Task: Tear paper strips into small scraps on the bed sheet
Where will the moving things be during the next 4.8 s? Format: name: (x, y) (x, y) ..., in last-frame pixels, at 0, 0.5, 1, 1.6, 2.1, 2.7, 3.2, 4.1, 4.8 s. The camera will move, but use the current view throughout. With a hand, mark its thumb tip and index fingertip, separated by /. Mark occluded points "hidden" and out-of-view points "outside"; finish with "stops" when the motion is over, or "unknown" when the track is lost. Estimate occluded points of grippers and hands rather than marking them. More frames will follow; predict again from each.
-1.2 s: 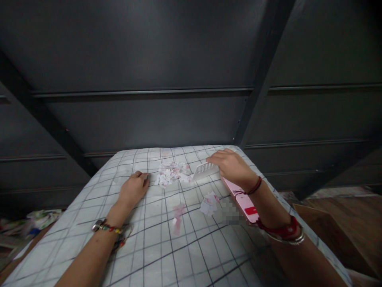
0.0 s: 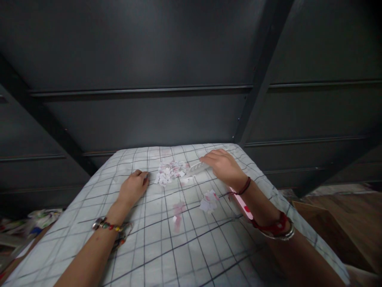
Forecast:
white slotted plastic scraper: (197, 168) (209, 169) (205, 171) (207, 169) (204, 171) (199, 171) (192, 173) (193, 176) (191, 177)
pink paper scrap: hidden hidden hidden hidden hidden (184, 180) (181, 184) (181, 186) (179, 188)
right hand: (211, 161)/(200, 165) (222, 159)/(209, 162) (219, 160)/(205, 164) (217, 159)/(208, 162) (214, 160)/(205, 165) (211, 161)/(203, 167) (203, 163)/(197, 168) (204, 164)/(196, 170) (206, 167)/(197, 174)

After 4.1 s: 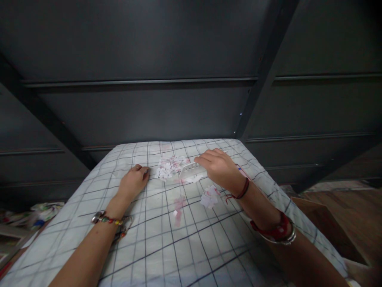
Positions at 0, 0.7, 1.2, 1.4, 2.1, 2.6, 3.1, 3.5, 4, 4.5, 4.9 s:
white slotted plastic scraper: (193, 171) (191, 172) (186, 175) (185, 172) (186, 174) (186, 177) (184, 180) (183, 181) (184, 178) (187, 172) (185, 177)
pink paper scrap: (181, 181) (180, 183) (180, 185) (181, 196) stops
right hand: (204, 159)/(197, 165) (207, 162)/(198, 169) (199, 167)/(192, 173) (196, 165)/(191, 170) (200, 165)/(193, 172) (201, 166)/(193, 172) (199, 168)/(191, 175) (195, 168)/(189, 176) (199, 167)/(191, 173) (203, 164)/(194, 170) (200, 167)/(191, 172)

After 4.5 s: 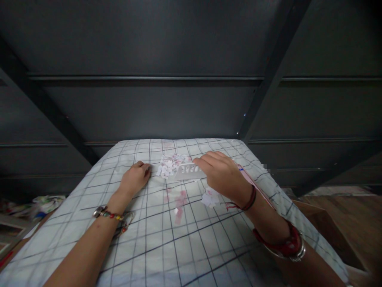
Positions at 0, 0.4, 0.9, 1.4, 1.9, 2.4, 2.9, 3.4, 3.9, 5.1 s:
white slotted plastic scraper: (190, 171) (187, 175) (185, 182) (193, 163) (203, 158) (211, 163) (203, 164) (198, 166) (211, 164) (212, 163)
small clump of white paper scraps: (194, 177) (194, 177) (194, 177) (194, 177) (194, 177) (194, 177) (194, 177) (194, 177) (194, 177) (200, 184)
right hand: (206, 163)/(197, 168) (203, 166)/(193, 171) (194, 169)/(187, 176) (207, 156)/(198, 162) (220, 152)/(208, 154) (224, 155)/(214, 158) (221, 157)/(207, 158) (217, 158)/(202, 159) (226, 157)/(212, 157) (227, 154)/(213, 156)

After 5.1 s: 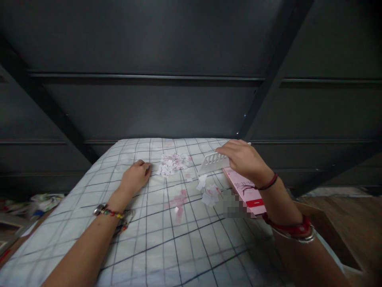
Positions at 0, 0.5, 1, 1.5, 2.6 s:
white slotted plastic scraper: (213, 162) (209, 166) (208, 167) (202, 170) (200, 171)
right hand: (228, 153)/(214, 155) (220, 156)/(209, 161) (218, 156)/(211, 162) (221, 158)/(209, 164) (218, 161)/(203, 164)

